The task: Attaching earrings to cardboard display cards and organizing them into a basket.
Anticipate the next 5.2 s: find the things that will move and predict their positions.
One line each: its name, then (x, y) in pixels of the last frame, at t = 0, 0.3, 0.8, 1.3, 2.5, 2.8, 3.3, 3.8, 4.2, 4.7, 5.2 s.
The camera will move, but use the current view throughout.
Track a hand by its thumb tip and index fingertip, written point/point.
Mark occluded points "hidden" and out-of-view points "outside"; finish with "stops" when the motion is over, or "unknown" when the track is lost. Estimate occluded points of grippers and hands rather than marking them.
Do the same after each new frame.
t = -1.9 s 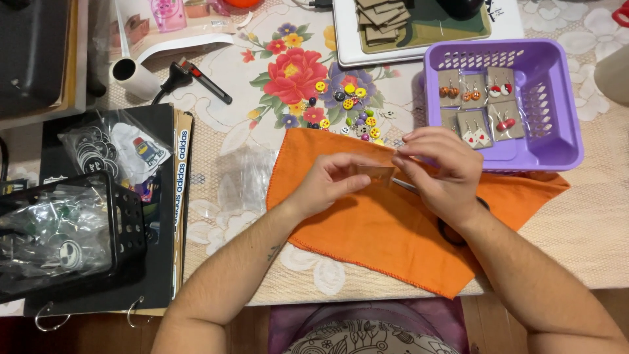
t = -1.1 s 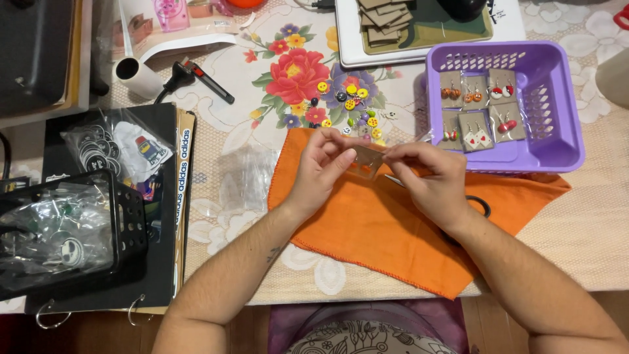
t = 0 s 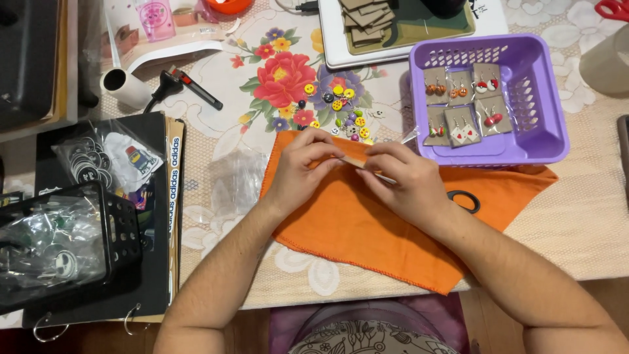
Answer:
orange earrings on card in clear bag: (356, 163) (354, 162) (353, 172) (356, 170) (372, 169) (373, 169) (368, 174) stops
purple plastic basket: (487, 99) (487, 99) (487, 99) (487, 99) (487, 99) (487, 99) (487, 99) (493, 95) (500, 93) (500, 85) (497, 95)
left hand: (342, 159)/(343, 154) (337, 158)/(348, 153) (346, 177)/(352, 159) (355, 182)/(353, 165) (360, 182)/(358, 161) (359, 183)/(359, 160) (470, 176)/(469, 169) (498, 150)/(489, 146) (503, 137)/(492, 136) (515, 129)/(494, 132) (503, 132)/(491, 135)
right hand: (366, 168)/(367, 165) (365, 177)/(365, 179) (345, 193)/(356, 193) (569, 80)/(557, 100) (535, 171)/(538, 170) (534, 172)/(544, 172) (534, 168)/(549, 162) (545, 156)/(563, 147) (536, 136)/(569, 135) (566, 123)/(572, 129) (571, 132)/(576, 145)

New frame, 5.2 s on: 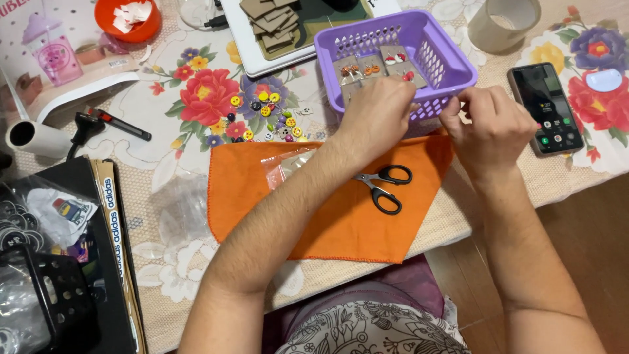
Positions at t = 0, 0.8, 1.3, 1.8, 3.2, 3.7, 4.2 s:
purple plastic basket: (395, 71) (396, 79) (387, 80) (387, 80) (376, 85) stops
clear tape strip: hidden (449, 118) (447, 131) (440, 134) (322, 108) (305, 133) (310, 117)
left hand: (410, 103)/(401, 108) (382, 130)/(396, 136) (377, 139)/(382, 144) (373, 139)/(380, 146) (308, 103)/(308, 102) (306, 133)/(306, 132) (302, 126)/(309, 117)
right hand: (462, 91)/(468, 101) (473, 116)/(483, 123) (461, 131)/(465, 142) (451, 134)/(450, 140) (335, 119)/(335, 114) (317, 124)/(304, 124) (322, 107)/(312, 102)

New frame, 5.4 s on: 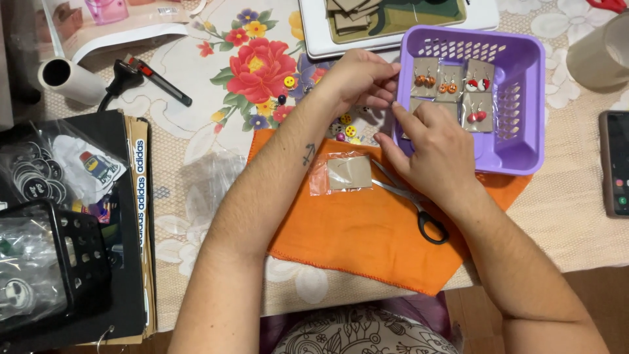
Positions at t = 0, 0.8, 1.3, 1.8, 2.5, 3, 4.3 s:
left hand: (402, 67)/(399, 81) (383, 77)/(391, 71) (381, 81)/(381, 82) (399, 32)/(395, 41) (388, 133)/(388, 139) (376, 142)/(379, 149) (384, 127)/(400, 97)
right hand: (381, 136)/(396, 107) (381, 134)/(397, 109) (380, 135)/(397, 109) (378, 139)/(398, 109) (398, 141)/(382, 130) (402, 145)/(389, 128) (416, 172)/(434, 158)

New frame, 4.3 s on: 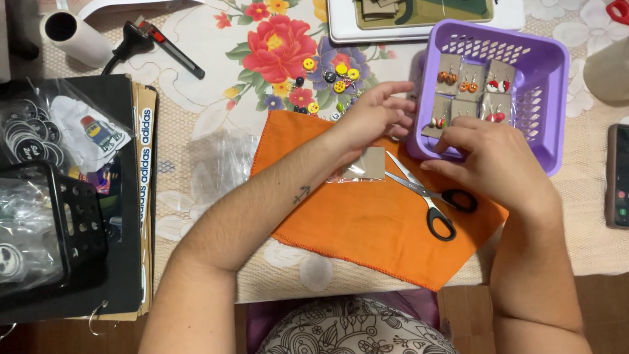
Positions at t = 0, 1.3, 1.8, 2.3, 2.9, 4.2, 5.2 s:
purple plastic basket: (489, 96) (508, 94) (503, 96) stops
black-handled scissors: (428, 195) (428, 195) (428, 195) (428, 195) (428, 195) (435, 213) (420, 176)
small clear tape piece: hidden hidden (427, 101) (428, 106) (417, 113) (411, 115) (410, 118)
left hand: (397, 119)/(415, 90) (444, 89)/(445, 95) (418, 94)/(418, 99) (422, 108)/(427, 104) (410, 115)/(405, 117) (400, 118)/(384, 99) (404, 117)/(389, 100)
right hand: (426, 166)/(445, 154) (454, 160)/(481, 157) (454, 164)/(474, 156) (448, 169)/(467, 163) (453, 172)/(469, 170) (453, 239)/(450, 214) (414, 192)/(406, 190)

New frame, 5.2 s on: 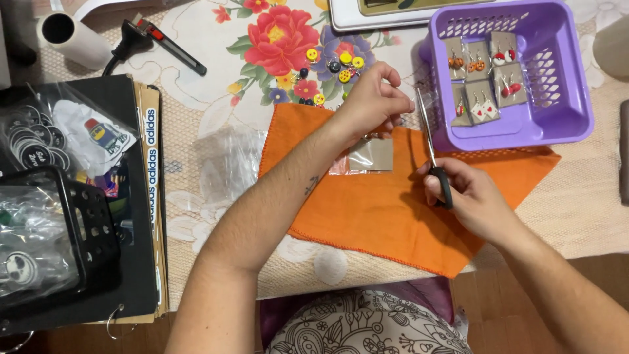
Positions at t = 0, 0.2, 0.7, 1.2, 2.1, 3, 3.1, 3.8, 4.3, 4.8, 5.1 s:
black-handled scissors: (432, 162) (433, 161) (431, 163) (506, 148) (516, 158) (549, 155) (533, 166) (444, 234) (442, 230) (448, 220) (452, 215)
small clear tape piece: (420, 104) (420, 103) (415, 107) (419, 121) (433, 189) (431, 164) (431, 162) (463, 189) (457, 189) (445, 186) hidden
left hand: (413, 104)/(397, 87) (413, 103)/(397, 87) (411, 103)/(397, 86) (414, 115)/(386, 94) (421, 190)/(418, 167) (424, 170)/(423, 168) (421, 169)/(423, 165) (448, 193)/(451, 188) (447, 194)/(448, 187) (438, 190)/(438, 185) (400, 175)/(394, 124)
right hand: (427, 180)/(417, 178) (425, 181)/(417, 178) (422, 184)/(417, 179) (459, 168)/(482, 149) (437, 180)/(471, 151) (466, 174)/(492, 141) (469, 205)/(477, 166) (410, 274)/(419, 237) (406, 261)/(419, 228) (412, 239)/(436, 219) (434, 215)/(464, 200)

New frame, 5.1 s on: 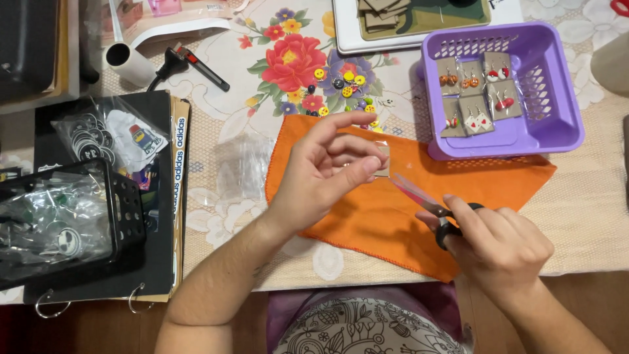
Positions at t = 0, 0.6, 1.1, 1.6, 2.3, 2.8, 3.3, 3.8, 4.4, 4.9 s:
orange earrings on card in clear bag: (376, 159) (376, 159) (376, 159) (376, 159) (376, 159) (376, 159) (367, 159) (363, 169) (355, 175) (363, 167)
black-handled scissors: (437, 210) (438, 207) (438, 186) stops
left hand: (376, 164)/(375, 123) (382, 175)/(379, 129) (377, 178)/(367, 126) (390, 208)/(380, 151) (390, 224)/(386, 163) (322, 181)/(305, 136) (352, 142)/(335, 119) (356, 158)/(325, 102) (347, 165)/(311, 116) (359, 175)/(333, 134)
right hand: (423, 213)/(450, 199) (426, 212)/(458, 191) (457, 225)/(467, 188) (434, 229)/(428, 231) (414, 235)/(400, 230) (392, 182)/(385, 164) (362, 180)/(370, 154) (383, 158)/(413, 123) (377, 170)/(413, 142) (378, 169)/(412, 145)

